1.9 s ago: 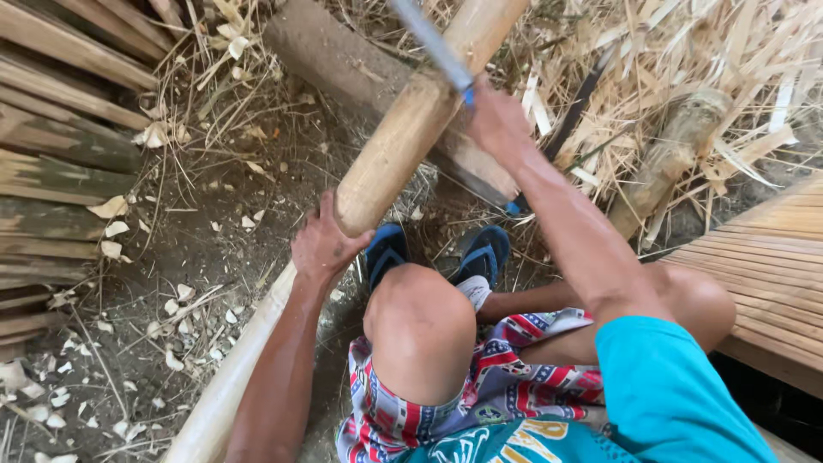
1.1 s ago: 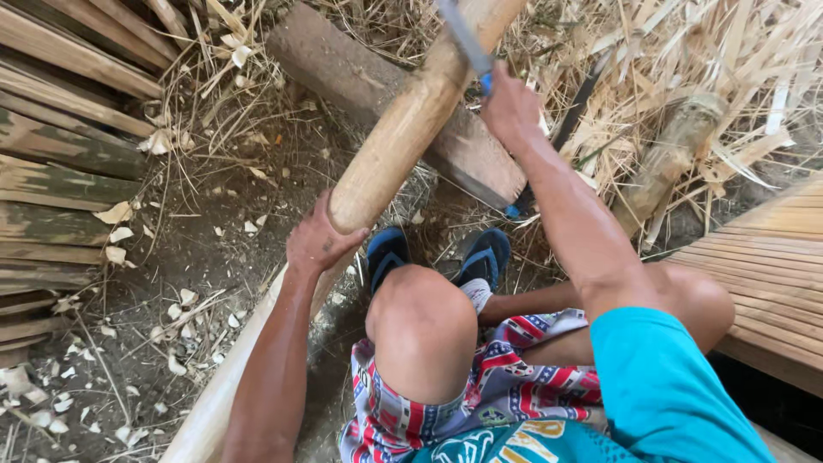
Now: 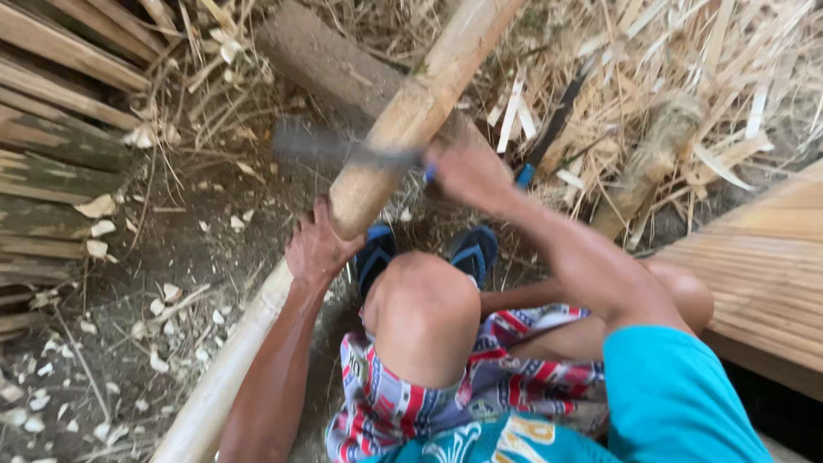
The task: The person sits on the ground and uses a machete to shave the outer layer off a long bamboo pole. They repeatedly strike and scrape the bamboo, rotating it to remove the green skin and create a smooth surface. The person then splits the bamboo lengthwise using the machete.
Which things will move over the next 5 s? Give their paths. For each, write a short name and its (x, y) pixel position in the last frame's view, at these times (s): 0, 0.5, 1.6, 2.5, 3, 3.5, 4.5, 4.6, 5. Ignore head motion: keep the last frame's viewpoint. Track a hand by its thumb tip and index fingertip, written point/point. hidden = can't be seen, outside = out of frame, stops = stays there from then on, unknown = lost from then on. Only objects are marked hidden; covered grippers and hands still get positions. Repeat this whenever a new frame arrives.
broad machete with blue handle: (366, 153) (492, 46) (404, 98) (397, 96) (361, 176) (383, 104) (383, 115) (359, 194) (403, 97)
right hand: (438, 163)/(441, 155) (499, 100)/(504, 88) (443, 165)/(450, 150) (443, 153)/(445, 155) (433, 175)/(439, 179) (450, 143)/(454, 129) (443, 153)/(436, 138) (427, 196)/(417, 188) (461, 149)/(457, 130)

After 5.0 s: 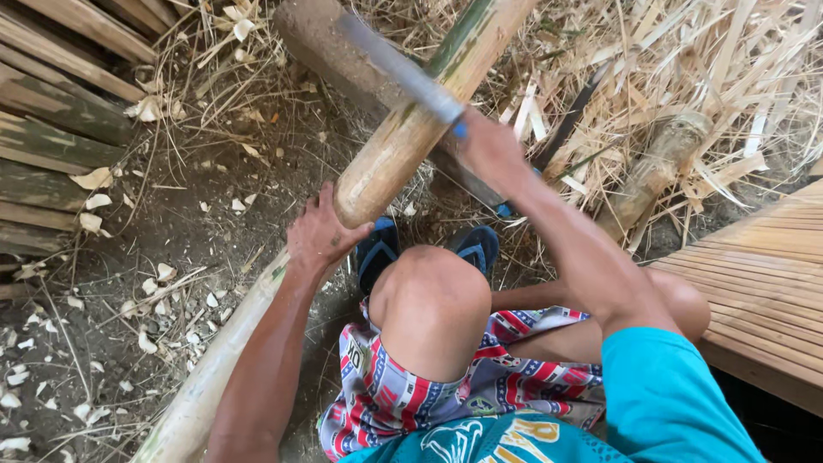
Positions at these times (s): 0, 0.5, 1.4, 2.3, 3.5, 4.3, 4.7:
long bamboo pole: (359, 202) (363, 200) (346, 196) (338, 203) (340, 218) (344, 225) (345, 225)
broad machete with blue handle: (415, 82) (404, 95) (359, 127) (342, 162) (376, 112) (394, 97) (402, 89)
left hand: (370, 230)/(325, 182) (369, 223)/(329, 196) (358, 225)/(312, 192) (352, 227)/(314, 186) (350, 248)/(314, 202) (352, 255)/(315, 215) (355, 254)/(317, 210)
right hand: (470, 138)/(467, 118) (465, 148)/(467, 129) (420, 167)/(420, 154) (418, 178)/(415, 170) (436, 168)/(437, 162) (443, 158)/(444, 147) (471, 140)/(472, 132)

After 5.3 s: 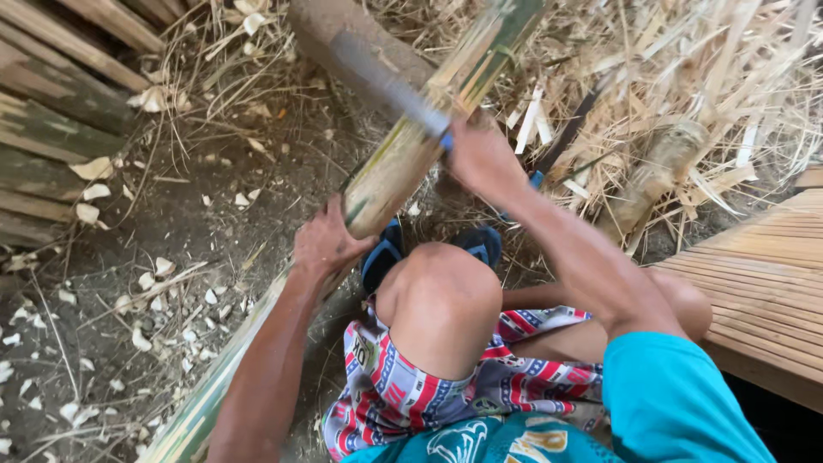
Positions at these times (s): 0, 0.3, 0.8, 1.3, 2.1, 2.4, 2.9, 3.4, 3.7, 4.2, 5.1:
long bamboo pole: (365, 212) (366, 212) (366, 217) (369, 215) (368, 210) (372, 189) (384, 155) (385, 199) (326, 235) (326, 236) (364, 235)
broad machete with blue handle: (405, 99) (422, 82) (375, 183) (399, 143) (572, 50) (463, 86) (490, 47) (510, 47) (471, 68) (465, 66) (529, 21)
left hand: (376, 241)/(335, 195) (375, 244)/(332, 196) (375, 242)/(335, 197) (380, 242)/(338, 193) (376, 242)/(335, 191) (384, 219)/(344, 168) (486, 105)/(444, 44) (441, 152)/(407, 106) (416, 198)/(383, 139) (419, 196)/(386, 140) (402, 145)/(393, 134)
right hand: (457, 150)/(459, 126) (463, 140)/(470, 129) (463, 172)/(470, 171) (466, 154)/(469, 153) (554, 102)/(560, 100) (515, 139)/(517, 128) (519, 114)/(528, 101) (529, 114)/(549, 89) (505, 132)/(509, 127) (513, 112)/(516, 111) (533, 52)/(548, 32)

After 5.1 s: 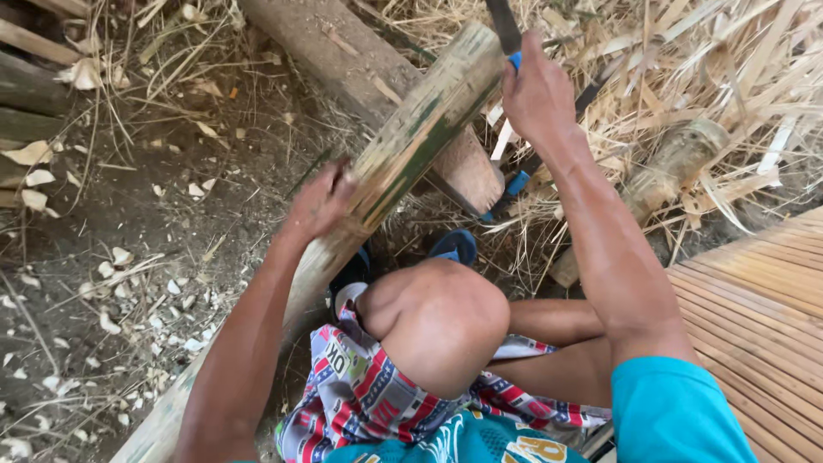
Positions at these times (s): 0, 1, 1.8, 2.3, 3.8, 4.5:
long bamboo pole: (312, 273) (308, 244) (308, 230) (299, 231) (296, 242) (318, 230)
broad machete with blue handle: (504, 26) (495, 17) (493, 24) (486, 16) (479, 18) (487, 81)
left hand: (353, 172)/(348, 151) (424, 187)/(378, 115) (420, 172)/(379, 106) (415, 168)/(377, 111) (414, 175)/(365, 112) (393, 168)/(357, 117)
right hand: (508, 65)/(527, 40) (504, 56)/(516, 51) (511, 82)/(517, 75) (498, 75)/(503, 77) (489, 76)/(499, 71) (505, 148)/(521, 131)

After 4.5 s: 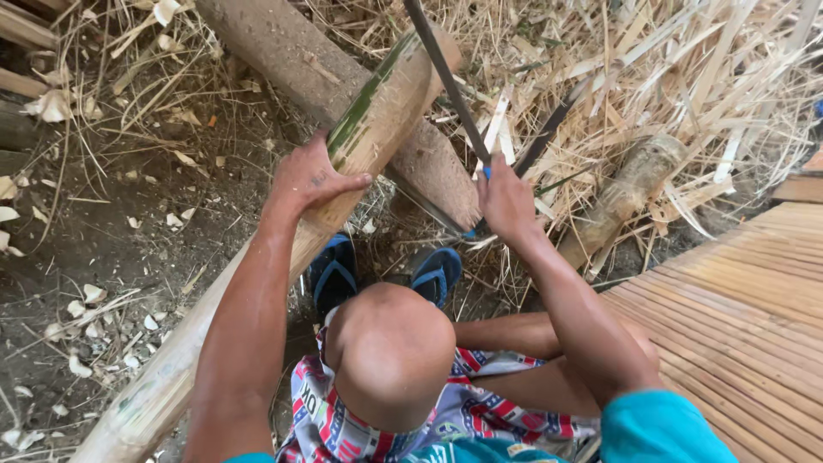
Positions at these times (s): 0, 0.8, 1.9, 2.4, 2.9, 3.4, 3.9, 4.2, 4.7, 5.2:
long bamboo pole: (296, 251) (301, 258) (293, 246) (256, 258) (247, 255) (241, 266) (255, 267) (256, 267) (289, 254) (293, 256)
broad machete with blue handle: (457, 100) (452, 60) (446, 130) (441, 104) (436, 71) (441, 100) (444, 154) (460, 116) (441, 134) (449, 152)
left hand: (369, 187)/(332, 137) (377, 183)/(352, 142) (371, 182)/(349, 135) (374, 198)/(334, 130) (371, 187)/(334, 134) (376, 199)/(346, 141) (380, 207)/(343, 137) (382, 210)/(348, 141) (366, 198)/(344, 136) (361, 190)/(352, 146)
right hand: (477, 164)/(493, 148) (457, 96)/(474, 84) (475, 175)/(485, 166) (455, 130)/(471, 119) (449, 108)/(455, 99) (450, 120)/(468, 108) (472, 168)/(483, 160) (454, 119)/(467, 111) (453, 155)/(465, 149) (467, 193)/(475, 188)

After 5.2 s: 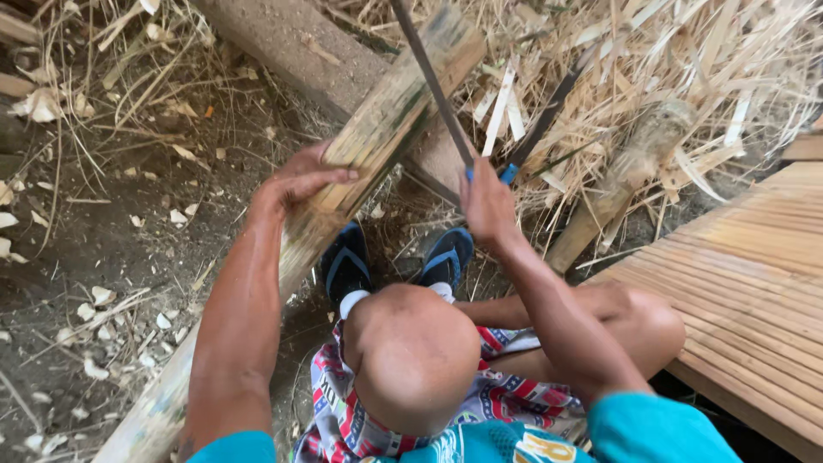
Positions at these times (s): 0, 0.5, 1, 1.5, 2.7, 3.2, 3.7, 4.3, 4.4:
long bamboo pole: (293, 251) (307, 235) (306, 211) stops
broad machete with blue handle: (438, 96) (636, 38) outside (797, 166) (796, 227) stops
dark narrow machete with blue handle: (543, 122) (543, 122) (543, 122) (566, 102) (600, 85) (434, 207) (395, 301) (377, 289) (378, 271)
wooden club mallet: (624, 174) (624, 174) (624, 174) (624, 174) (652, 123) (523, 188) (462, 242) (475, 217) (478, 208)
left hand: (356, 177)/(343, 135) (375, 181)/(366, 126) (516, 103)/(515, 72) (534, 186)/(527, 166) (554, 156)/(542, 162) (423, 294)/(395, 250) (406, 346)/(379, 331) (390, 324)/(365, 309) (385, 309)/(362, 294)
right hand: (462, 173)/(470, 166) (529, 66)/(547, 48) (579, 144)/(603, 126) (590, 192)/(610, 184) (624, 158)/(637, 152) (500, 244)/(519, 212) (454, 294)/(471, 259) (468, 281)/(499, 232) (468, 266)/(502, 222)

